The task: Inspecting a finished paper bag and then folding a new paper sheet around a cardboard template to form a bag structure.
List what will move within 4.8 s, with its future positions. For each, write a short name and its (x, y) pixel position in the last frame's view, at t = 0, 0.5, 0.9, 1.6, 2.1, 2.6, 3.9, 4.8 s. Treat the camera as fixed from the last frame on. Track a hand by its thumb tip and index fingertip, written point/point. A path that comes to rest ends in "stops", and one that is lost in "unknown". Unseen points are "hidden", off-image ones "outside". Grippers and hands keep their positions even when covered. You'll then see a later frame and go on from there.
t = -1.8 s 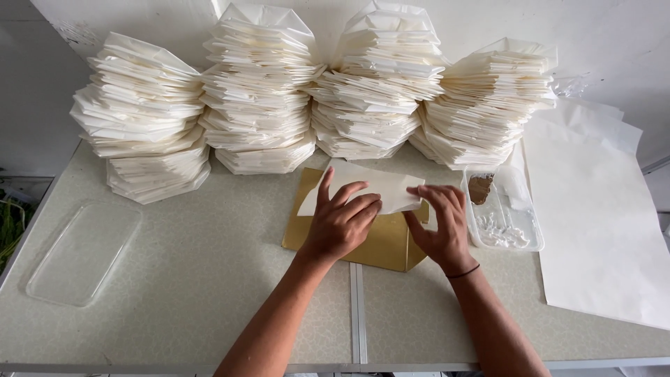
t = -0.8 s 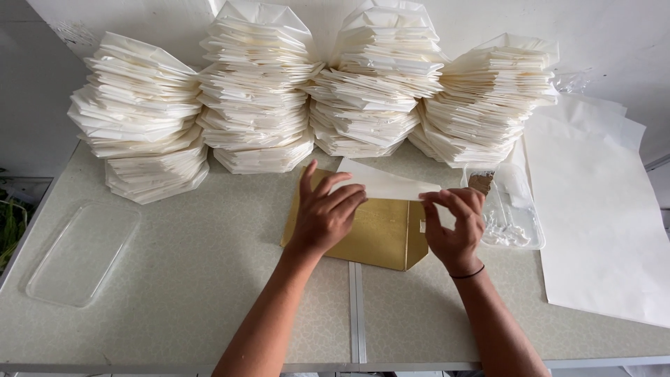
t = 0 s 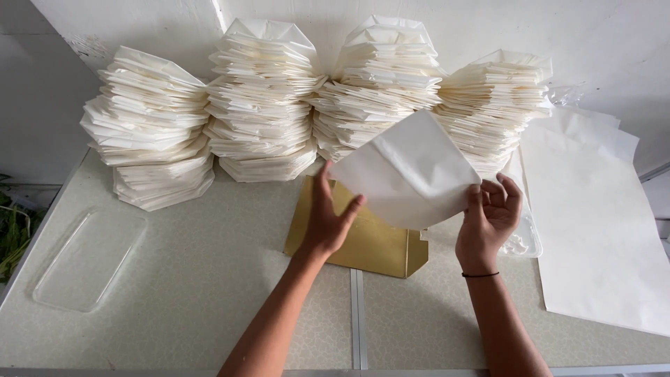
finished white paper bag: (406, 171) (410, 151) (393, 144) (399, 152) (387, 144) (391, 157) (367, 185) (553, 114)
left hand: (362, 195)/(331, 163) (378, 210)/(376, 213) (366, 202)/(365, 207) (384, 216)/(375, 206) (372, 210)/(361, 197) (366, 215)/(356, 197) (352, 202)/(349, 190) (357, 204)/(358, 211)
right hand: (478, 188)/(499, 181) (454, 192)/(469, 178) (396, 217)/(415, 190) (387, 216)/(410, 200) (404, 208)/(425, 184) (429, 200)/(456, 173) (384, 235)/(389, 210) (604, 162)/(661, 143)

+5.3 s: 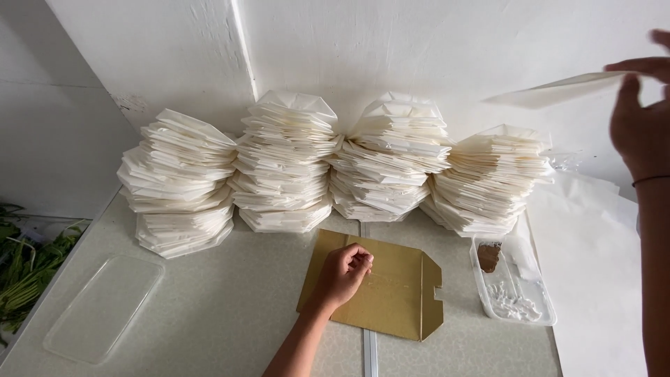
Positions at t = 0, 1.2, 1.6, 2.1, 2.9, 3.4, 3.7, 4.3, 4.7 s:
finished white paper bag: (565, 89) (490, 169) (491, 143) stops
right hand: (633, 80)/(608, 74) (464, 185)/(475, 165) (502, 202)/(526, 164) (660, 339)/outside (665, 345)/outside (669, 346)/outside outside (551, 350)/(595, 331) (561, 353)/(595, 330)

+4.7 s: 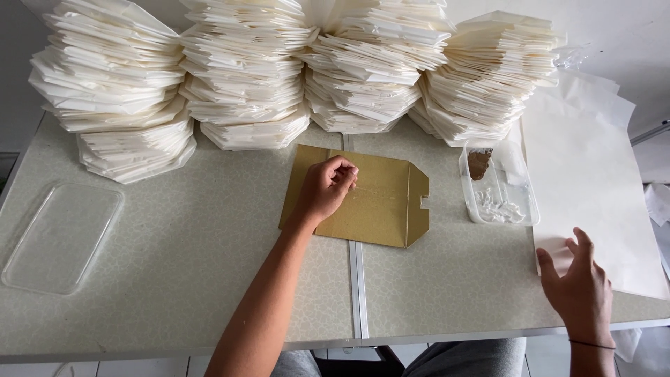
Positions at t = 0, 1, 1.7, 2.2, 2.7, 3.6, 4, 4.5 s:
gold cardboard template: (355, 196) (355, 196) (355, 196) (333, 208) (274, 231) (253, 241) (227, 251) (215, 261)
white paper sheet: (588, 186) (589, 188) (599, 189) (585, 244) (469, 322) (444, 291) (417, 287) (387, 288)
left hand: (357, 169)/(356, 177) (357, 169)/(355, 177) (357, 168)/(356, 177) (341, 170)/(337, 176) (300, 174)/(288, 186) (298, 290)/(292, 263) (234, 314)/(243, 296) (202, 326)/(218, 313)
right hand: (541, 254)/(577, 231) (552, 266)/(560, 234) (643, 255)/(667, 252) (563, 301)/(576, 301) (430, 339)/(437, 292) (402, 281)/(431, 243) (374, 280)/(399, 237) (356, 284)/(365, 236)

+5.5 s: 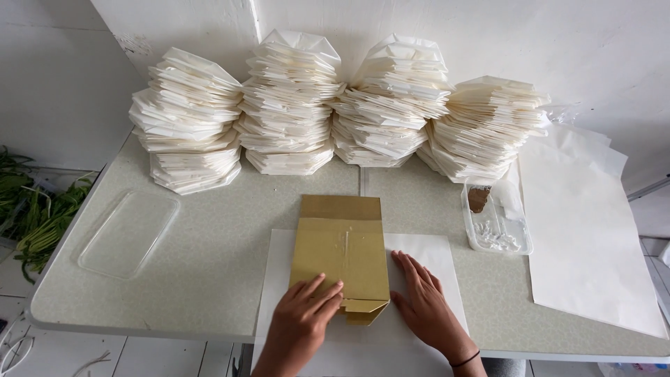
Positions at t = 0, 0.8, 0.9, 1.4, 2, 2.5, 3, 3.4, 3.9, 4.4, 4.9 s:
gold cardboard template: (339, 257) (360, 265) (359, 262) (360, 225) (363, 235) (370, 237) stops
white paper sheet: (363, 304) (369, 299) (367, 297) (367, 258) (370, 263) stops
left hand: (328, 303)/(342, 297) (325, 308)/(317, 262) (324, 307)/(315, 254) (337, 232)/(323, 198) (344, 261)/(323, 217) (342, 278)/(328, 219) (341, 282)/(329, 221) (346, 285)/(333, 219) (345, 286)/(340, 221) (344, 287)/(338, 220) (342, 288)/(333, 217)
right hand: (393, 294)/(398, 253) (399, 298)/(408, 245) (397, 294)/(408, 241) (388, 256)/(404, 205) (396, 262)/(405, 211) (402, 263)/(407, 215) stops

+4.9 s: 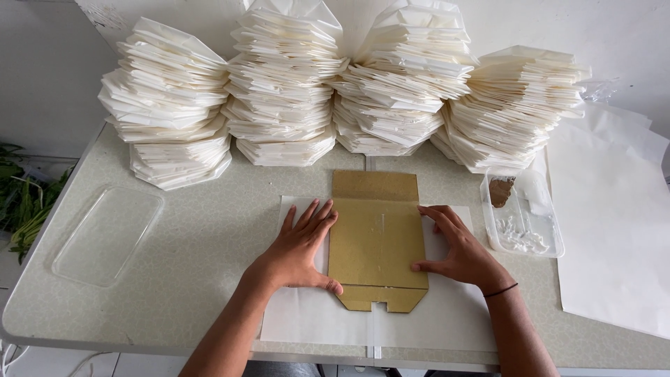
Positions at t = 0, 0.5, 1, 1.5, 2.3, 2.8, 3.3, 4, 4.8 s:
left hand: (346, 298)/(335, 216) (347, 298)/(331, 217) (347, 299)/(331, 218) (345, 300)/(332, 218) (346, 298)/(331, 219) (310, 210)/(283, 191) (298, 207)/(276, 191) (338, 240)/(335, 212) (362, 267)/(359, 221)
right hand: (413, 270)/(419, 209) (413, 272)/(419, 210) (413, 270)/(417, 208) (413, 270)/(418, 209) (410, 271)/(416, 211) (415, 268)/(400, 233) stops

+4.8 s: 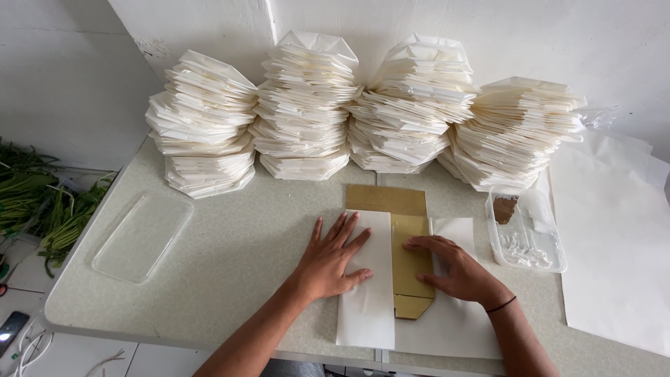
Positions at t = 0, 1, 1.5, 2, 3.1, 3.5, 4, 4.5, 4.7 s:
left hand: (372, 273)/(370, 232) (377, 282)/(375, 229) (371, 254)/(370, 217) outside/(370, 307) (347, 290)/(361, 267) outside/(344, 370) (381, 259)/(388, 229) (380, 260)/(392, 231) (379, 261)/(393, 233)
right hand: (420, 276)/(408, 244) (385, 265)/(384, 215) (385, 264)/(389, 211) (388, 259)/(392, 211) (387, 263)/(388, 215) (386, 263)/(386, 217) (390, 259)/(401, 203) (403, 248)/(413, 193) (404, 247)/(411, 193)

